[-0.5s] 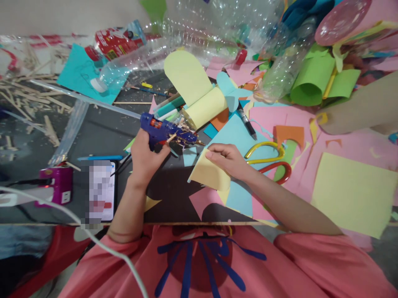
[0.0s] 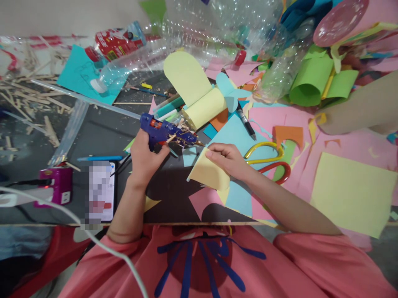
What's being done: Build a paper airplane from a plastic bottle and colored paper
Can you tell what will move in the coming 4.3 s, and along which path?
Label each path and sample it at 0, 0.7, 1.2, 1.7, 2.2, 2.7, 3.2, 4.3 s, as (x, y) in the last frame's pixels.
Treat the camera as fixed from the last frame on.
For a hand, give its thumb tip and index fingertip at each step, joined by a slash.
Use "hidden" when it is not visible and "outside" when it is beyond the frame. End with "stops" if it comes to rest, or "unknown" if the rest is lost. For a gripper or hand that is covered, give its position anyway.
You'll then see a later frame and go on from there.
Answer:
yellow paper wing: (210, 171) (209, 168) (210, 165) (211, 162) (213, 160) (216, 158) (217, 155) (220, 152)
left hand: (163, 145)/(155, 130) (162, 144)/(156, 133) (161, 144)/(156, 136) (160, 144)/(155, 133) (159, 144)/(155, 134) (157, 143)/(153, 135) (156, 143)/(152, 135) (154, 142)/(149, 135)
right hand: (201, 153)/(207, 161) (204, 150)/(208, 158) (208, 144)/(209, 153) (211, 141)/(212, 150) (213, 139)/(215, 147) (217, 135)/(218, 143) (219, 132)/(220, 141) (225, 128)/(226, 137)

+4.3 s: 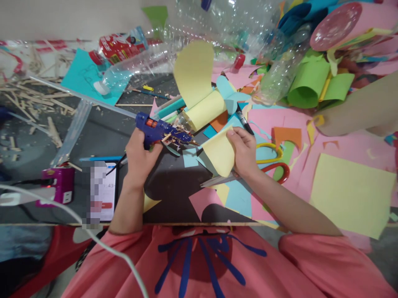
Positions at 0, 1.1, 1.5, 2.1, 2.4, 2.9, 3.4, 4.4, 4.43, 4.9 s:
dark blue hot glue gun: (159, 131) (157, 131) (96, 114) (105, 123) stops
yellow paper wing: (220, 152) (222, 149) (221, 151) (216, 154) (212, 158) (211, 165) (209, 169) (238, 141) (238, 141) (232, 143)
plastic bottle airplane with yellow and blue paper: (203, 112) (203, 112) (203, 112) (203, 112) (201, 113) (195, 132) (185, 141) (198, 144) stops
left hand: (155, 143)/(151, 136) (154, 143)/(149, 137) (120, 132)/(87, 119) (181, 138)/(172, 120) (178, 141)/(171, 127) (186, 146)/(179, 143) (164, 134)/(174, 149) (171, 148)/(174, 162) stops
right hand: (225, 129)/(225, 138) (228, 128)/(227, 135) (226, 129)/(226, 136) (219, 133)/(221, 140) (212, 138)/(215, 147) (211, 146)/(213, 156) (207, 150)/(212, 161) (221, 127)/(226, 133) (220, 127)/(225, 132) (212, 128)/(222, 132)

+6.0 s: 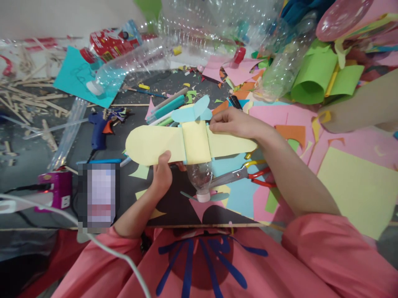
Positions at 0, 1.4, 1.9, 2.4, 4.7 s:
yellow paper wing: (231, 145) (229, 144) (218, 140) (219, 144) (235, 132)
plastic bottle airplane with yellow and blue paper: (197, 147) (197, 146) (189, 145) (188, 146) (196, 144)
left hand: (170, 152)/(172, 165) (171, 151)/(169, 163) (159, 145)/(162, 143) (153, 141)/(159, 131) (184, 150)/(175, 156)
right hand: (209, 130)/(218, 134) (209, 130)/(216, 135) (232, 87)/(233, 101) (209, 177)/(202, 166) (208, 143)/(210, 135)

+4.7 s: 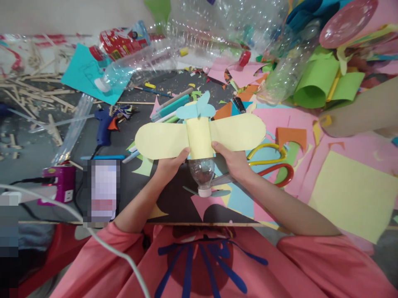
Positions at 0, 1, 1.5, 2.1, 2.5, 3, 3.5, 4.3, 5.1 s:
yellow paper wing: (238, 132) (264, 128) (261, 127) (241, 129) (240, 129) (239, 130) (239, 131) (238, 104) (237, 93)
plastic bottle airplane with yellow and blue paper: (200, 142) (221, 128) (219, 128) (203, 142) (202, 141) (201, 141) (202, 142) (202, 122) (215, 108)
left hand: (188, 148)/(178, 154) (165, 129)/(168, 137) (179, 135)/(180, 143) (195, 149)/(187, 153) (189, 146)/(186, 165) (189, 148)/(186, 164) (191, 149)/(185, 165) (185, 146)/(184, 139) (174, 134)/(175, 129)
right hand: (211, 142)/(213, 135) (244, 129)/(240, 124) (242, 129)/(239, 124) (222, 134)/(221, 127) (214, 139)/(211, 128) (213, 138)/(214, 140) (213, 137)/(214, 137) (208, 145)/(212, 126) (235, 134)/(234, 114)

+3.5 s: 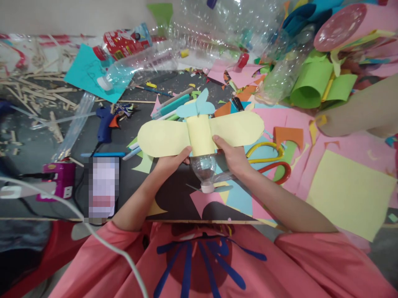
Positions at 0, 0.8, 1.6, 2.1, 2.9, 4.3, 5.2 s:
yellow paper wing: (237, 129) (236, 102) (235, 91) (203, 103) (147, 79) (200, 106) (193, 97)
plastic bottle airplane with yellow and blue paper: (201, 140) (201, 120) (214, 107) (202, 134) (167, 99) (206, 126) (199, 126)
small light blue paper square: hidden hidden (206, 160) (206, 160) (207, 162) hidden (206, 142)
left hand: (191, 147)/(185, 162) (185, 142)/(184, 136) (173, 131)/(175, 127) (157, 128)/(163, 115) (128, 119)/(126, 112) (166, 130)/(172, 124) (197, 156)/(199, 149)
right hand: (212, 135)/(213, 136) (207, 142)/(211, 124) (233, 131)/(232, 113) (225, 137)/(217, 124) (203, 172)/(198, 161) unknown

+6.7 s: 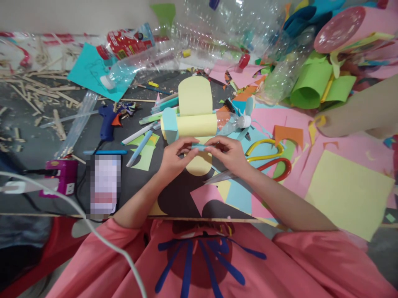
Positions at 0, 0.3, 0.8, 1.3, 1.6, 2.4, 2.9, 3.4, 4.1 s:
small light blue paper square: (200, 147) (201, 148) (202, 149) (201, 150) (201, 149) (200, 149) (201, 150) (206, 152) (203, 150)
right hand: (202, 147)/(204, 150) (202, 148)/(203, 148) (203, 150)/(205, 153) (203, 150)/(206, 155) (203, 150)/(205, 155) (204, 149)/(207, 156) (203, 150)/(206, 155) (201, 157)/(206, 159) (203, 154)/(207, 156)

